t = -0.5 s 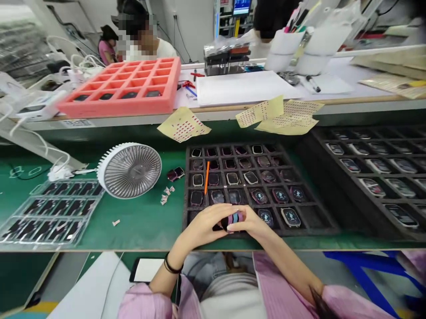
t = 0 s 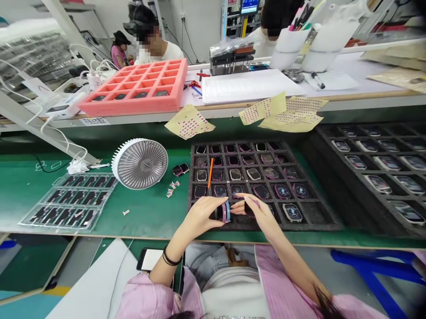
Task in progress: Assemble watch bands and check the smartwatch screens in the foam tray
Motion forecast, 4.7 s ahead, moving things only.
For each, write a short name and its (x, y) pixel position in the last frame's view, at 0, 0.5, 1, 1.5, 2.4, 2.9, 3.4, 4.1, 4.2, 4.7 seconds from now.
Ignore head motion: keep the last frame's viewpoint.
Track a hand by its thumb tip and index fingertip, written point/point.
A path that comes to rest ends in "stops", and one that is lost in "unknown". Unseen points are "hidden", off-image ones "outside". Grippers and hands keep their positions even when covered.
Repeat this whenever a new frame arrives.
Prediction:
orange pry stick: (210, 174) (210, 174) (211, 169) (186, 178) (203, 197) (200, 194) (171, 191) (182, 190) (196, 194) (210, 197)
purple smartwatch: (224, 213) (203, 211) stops
purple smartwatch: (200, 191) (200, 191) (200, 192) (201, 192) (207, 192) (206, 191) (205, 181) (200, 192) stops
purple smartwatch: (220, 191) (220, 191) (220, 191) hidden hidden hidden hidden (215, 189) (212, 183) (215, 192)
left hand: (227, 221)/(229, 199) (210, 224)/(211, 200) (214, 167)/(211, 164) (184, 184)/(186, 186) (199, 200)/(204, 209) (195, 194)/(200, 207) (177, 190)/(173, 201) (182, 193)/(184, 198) (192, 196)/(196, 204) (207, 197)/(210, 212)
right hand: (243, 197)/(232, 196) (235, 206)/(231, 195) (229, 204)/(226, 195) (198, 193)/(203, 191) (203, 181)/(207, 187) (201, 181)/(205, 189) (201, 182)/(202, 179) (211, 190)/(214, 187) (209, 186)/(211, 182) (210, 180)/(214, 185)

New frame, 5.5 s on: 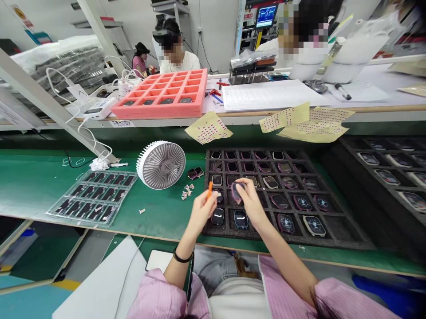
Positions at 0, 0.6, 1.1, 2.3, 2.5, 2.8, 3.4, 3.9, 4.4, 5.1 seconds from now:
orange pry stick: (209, 191) (197, 189) (243, 199) (217, 194) (192, 193) (190, 192) (259, 200) (259, 200) (224, 192) (210, 186)
purple smartwatch: (279, 200) (279, 200) (279, 200) (279, 200) (279, 200) (278, 199) (267, 196) (264, 200) (271, 199) (277, 198)
left hand: (217, 192)/(212, 202) (198, 192)/(199, 197) (241, 200)/(243, 212) (224, 193)/(219, 204) (196, 193)/(195, 201) (196, 190)/(194, 192) (259, 200)/(259, 214) (260, 200)/(258, 216) (233, 193)/(226, 203) (211, 190)/(212, 192)
right hand: (236, 186)/(235, 183) (250, 194)/(256, 196) (248, 185)/(247, 186) (251, 189)/(253, 187) (255, 193)/(254, 192) (272, 193)/(279, 196) (266, 184)/(264, 186) (259, 186)/(261, 196) unknown

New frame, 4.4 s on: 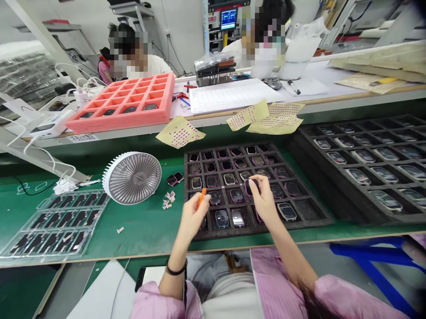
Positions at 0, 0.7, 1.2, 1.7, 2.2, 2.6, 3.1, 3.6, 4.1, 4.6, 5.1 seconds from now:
orange pry stick: (202, 197) (189, 192) (237, 200) (238, 198) (240, 201) (230, 198) (173, 201) (227, 198) (240, 199) (242, 202) (229, 197)
purple smartwatch: (246, 196) (254, 193) stops
purple smartwatch: (276, 191) (274, 190) (259, 189) (251, 192) (248, 197) (242, 201) (274, 187) stops
purple smartwatch: (292, 189) (292, 189) (292, 189) (292, 189) (292, 189) (292, 189) (285, 186) (277, 183) (247, 193) (247, 198) (244, 199)
left hand: (209, 197)/(205, 207) (189, 197)/(192, 198) (233, 204)/(237, 211) (238, 201)/(239, 214) (239, 202)/(240, 216) (238, 198)/(234, 207) (177, 201)/(176, 206) (223, 201)/(225, 206) (238, 201)/(240, 214) (241, 203)/(242, 218) (236, 197)/(231, 207)

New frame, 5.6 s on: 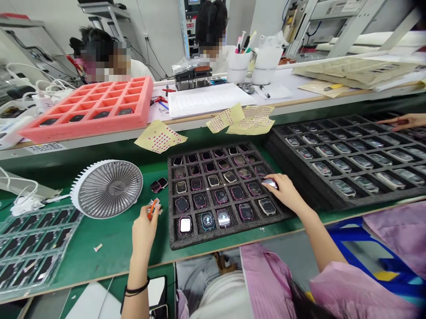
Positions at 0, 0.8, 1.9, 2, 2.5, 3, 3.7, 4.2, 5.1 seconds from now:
orange pry stick: (152, 209) (231, 212) (229, 212) (229, 211) (229, 212) (192, 211) (183, 203) (232, 214) (232, 211)
silver smartwatch: (267, 206) (244, 209) (233, 206) (233, 206) (234, 209) (247, 203) (266, 210) stops
purple smartwatch: (246, 212) (246, 212) (246, 212) (246, 212) (246, 212) (246, 212) (244, 212) (237, 206) (236, 209)
left hand: (158, 207)/(155, 209) (227, 216)/(228, 222) (227, 213)/(229, 228) (227, 213)/(230, 229) (227, 213)/(229, 228) (208, 208)/(203, 219) (184, 209)/(188, 210) (229, 216)/(234, 228) (229, 213)/(231, 230)
right hand: (264, 183)/(267, 183) (247, 198)/(247, 194) (229, 195)/(231, 200) (230, 195)/(231, 201) (227, 197)/(230, 204) (241, 198)/(243, 197) (239, 211)/(248, 213) (234, 197)/(234, 198) (230, 198)/(234, 207)

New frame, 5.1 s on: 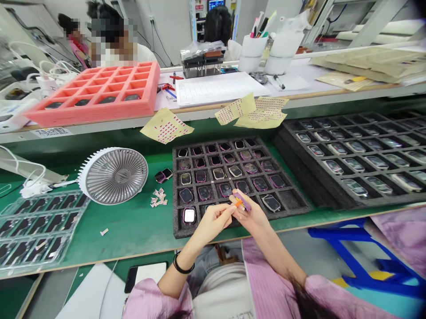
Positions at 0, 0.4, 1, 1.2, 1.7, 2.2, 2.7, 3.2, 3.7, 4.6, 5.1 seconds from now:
orange pry stick: (237, 204) (209, 204) (160, 201) (188, 201) (213, 202) (219, 204) (220, 204) (226, 208) (225, 205) (227, 207) (214, 203)
purple smartwatch: (242, 202) (247, 200) (250, 207) stops
purple smartwatch: (227, 210) (227, 210) (228, 212) (227, 212) (228, 199) (229, 199) (230, 199) (232, 204) (233, 202) (232, 205) (226, 205)
left hand: (235, 206)/(236, 222) (216, 203)/(211, 215) (165, 199)/(165, 199) (188, 205)/(191, 209) (213, 206)/(216, 215) (217, 206)/(220, 216) (218, 205)/(222, 217) (226, 209)/(227, 223) (224, 206)/(226, 220) (226, 207)/(226, 222) (221, 201)/(216, 213)
right hand: (236, 191)/(239, 200) (242, 194)/(241, 194) (225, 210)/(231, 207) (222, 210)/(227, 208) (228, 201)/(223, 187) (230, 198)/(224, 187) (231, 199)/(225, 186) (229, 194)/(226, 196) (229, 192)/(230, 200) (228, 195)/(226, 197) (227, 195)/(227, 197)

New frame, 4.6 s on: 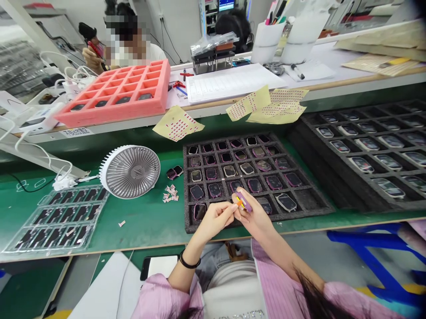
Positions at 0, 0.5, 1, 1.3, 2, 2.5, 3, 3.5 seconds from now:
orange pry stick: (238, 204) (225, 199) (169, 196) (175, 202) (194, 201) (224, 198) (225, 200) (217, 195)
blue smartwatch: (222, 212) (222, 212) (222, 212) (222, 212) (217, 211) (229, 196) (230, 197) (228, 200)
left hand: (238, 204)/(237, 219) (232, 198)/(227, 210) (176, 193)/(173, 194) (181, 200)/(181, 201) (194, 204)/(199, 207) (223, 200)/(226, 214) (225, 201)/(226, 216) (221, 197)/(221, 210)
right hand: (240, 192)/(238, 194) (239, 192)/(238, 193) (223, 207)/(227, 204) (232, 205)/(228, 201) (214, 211)/(215, 209) (225, 186)/(227, 189) (226, 187)/(229, 190) (224, 189)/(225, 192)

